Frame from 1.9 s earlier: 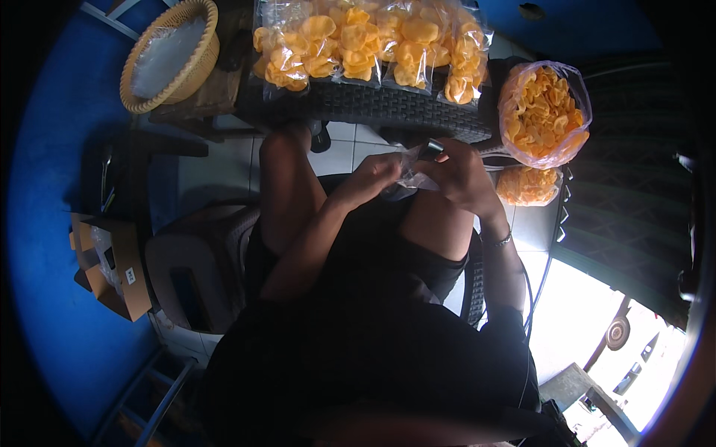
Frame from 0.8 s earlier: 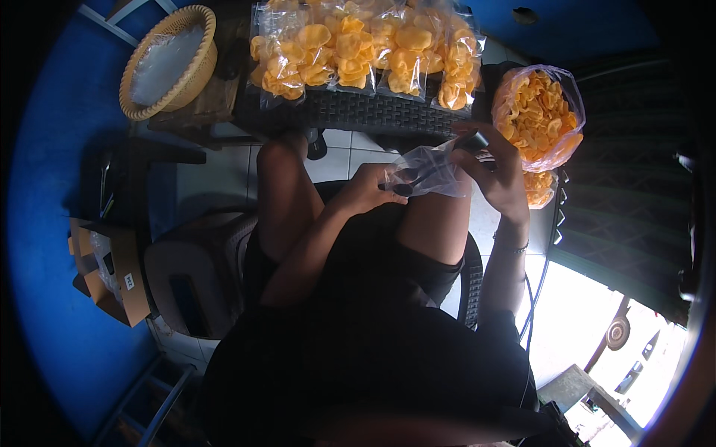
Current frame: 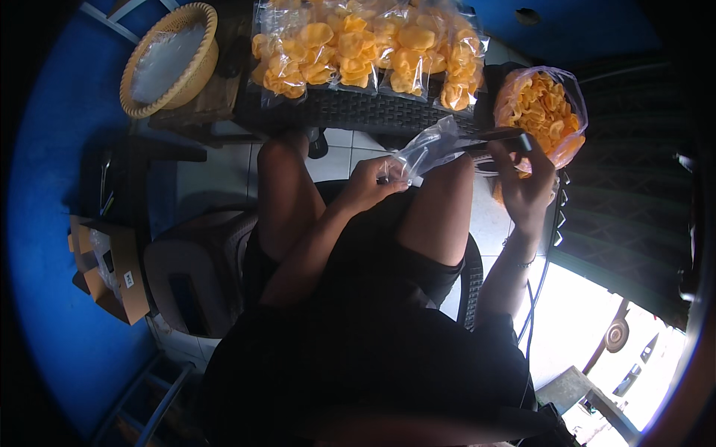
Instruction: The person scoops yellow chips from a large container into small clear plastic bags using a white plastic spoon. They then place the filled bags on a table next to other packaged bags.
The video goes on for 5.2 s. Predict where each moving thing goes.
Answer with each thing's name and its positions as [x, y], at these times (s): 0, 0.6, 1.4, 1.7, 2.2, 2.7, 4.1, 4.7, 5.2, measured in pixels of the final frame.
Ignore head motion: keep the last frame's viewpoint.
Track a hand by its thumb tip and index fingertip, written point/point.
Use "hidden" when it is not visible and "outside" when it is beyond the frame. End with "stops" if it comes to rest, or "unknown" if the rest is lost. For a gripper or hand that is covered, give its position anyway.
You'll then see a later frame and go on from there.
small clear plastic bag: [423, 153] [421, 170] [406, 147] [405, 147] [403, 147] [404, 145] [407, 153] [403, 143] [403, 158]
metal tongs: [475, 143] [443, 171] [559, 159] [541, 161] [555, 159] [539, 151] [510, 157] [540, 150] [541, 153]
left hand: [406, 188]/[403, 174] [407, 190]/[407, 172] [401, 177]/[398, 164] [403, 177]/[396, 168] [401, 177]/[396, 170] [401, 176]/[395, 169] [407, 185]/[405, 168] [399, 174]/[398, 155] [406, 196]/[405, 154]
right hand: [490, 148]/[496, 134] [457, 175]/[457, 154] [566, 170]/[575, 168] [535, 162]/[548, 155] [557, 163]/[566, 158] [552, 155]/[555, 158] [558, 162]/[551, 155] [545, 150]/[554, 149] [548, 153]/[554, 157]

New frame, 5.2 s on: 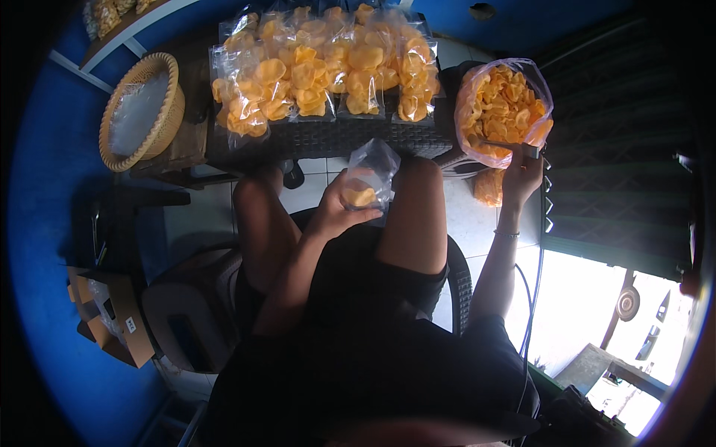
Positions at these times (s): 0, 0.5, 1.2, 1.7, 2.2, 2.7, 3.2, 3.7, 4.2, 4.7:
metal tongs: [509, 146] [519, 142] [457, 157] [483, 147] [504, 145] [503, 147] [509, 146] [486, 157] [533, 135] [522, 145]
right hand: [516, 145]/[523, 147] [544, 149]/[540, 149] [495, 146]/[493, 145] [525, 143]/[519, 133] [508, 146]/[517, 140] [503, 151]/[512, 143] [518, 147]/[524, 145] [519, 161]/[522, 153] [544, 147]/[553, 142] [526, 149]/[533, 151]

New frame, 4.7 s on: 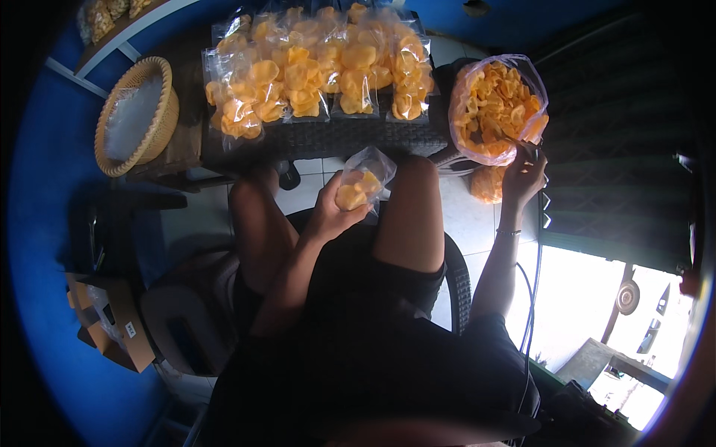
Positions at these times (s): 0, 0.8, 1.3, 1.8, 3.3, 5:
small clear plastic bag: [364, 181] [366, 178] [353, 181] [351, 177] [356, 175] [323, 107]
metal tongs: [518, 141] [455, 159] [535, 135] [511, 136] [496, 120] [389, 76]
left hand: [370, 206]/[362, 178] [368, 203]/[361, 176] [374, 212]/[362, 176] [373, 208]/[364, 180] [374, 208]/[366, 177] [337, 134]/[318, 104]
right hand: [522, 145]/[529, 147] [489, 155]/[493, 143] [550, 144]/[557, 143] [509, 138]/[521, 137] [498, 122]/[504, 123] [404, 73]/[395, 72]

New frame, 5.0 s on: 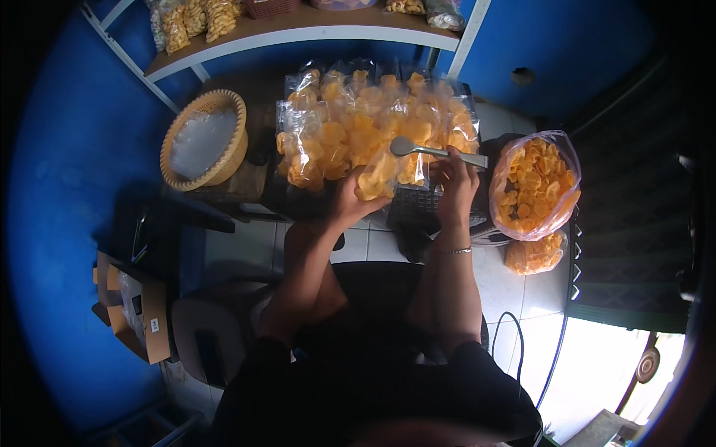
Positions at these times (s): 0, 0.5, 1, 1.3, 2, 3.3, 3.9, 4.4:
small clear plastic bag: [379, 173] [379, 191] [372, 203] [378, 217] [389, 193] [383, 200] [384, 195] [378, 192]
metal tongs: [440, 153] [440, 174] [416, 184] [410, 184] [440, 173] [444, 180] [448, 172] [472, 169]
left hand: [389, 200]/[375, 170] [389, 216]/[381, 185] [386, 225]/[381, 191] [392, 229]/[386, 192] [386, 224]/[389, 199] [385, 214]/[383, 190] [386, 222]/[381, 184] [383, 210]/[380, 189]
right hand: [453, 152]/[446, 149] [448, 171]/[444, 165] [415, 186]/[415, 177] [405, 187]/[407, 177] [450, 167]/[447, 159] [444, 179]/[447, 173] [451, 176]/[454, 167] [487, 172]/[483, 163]

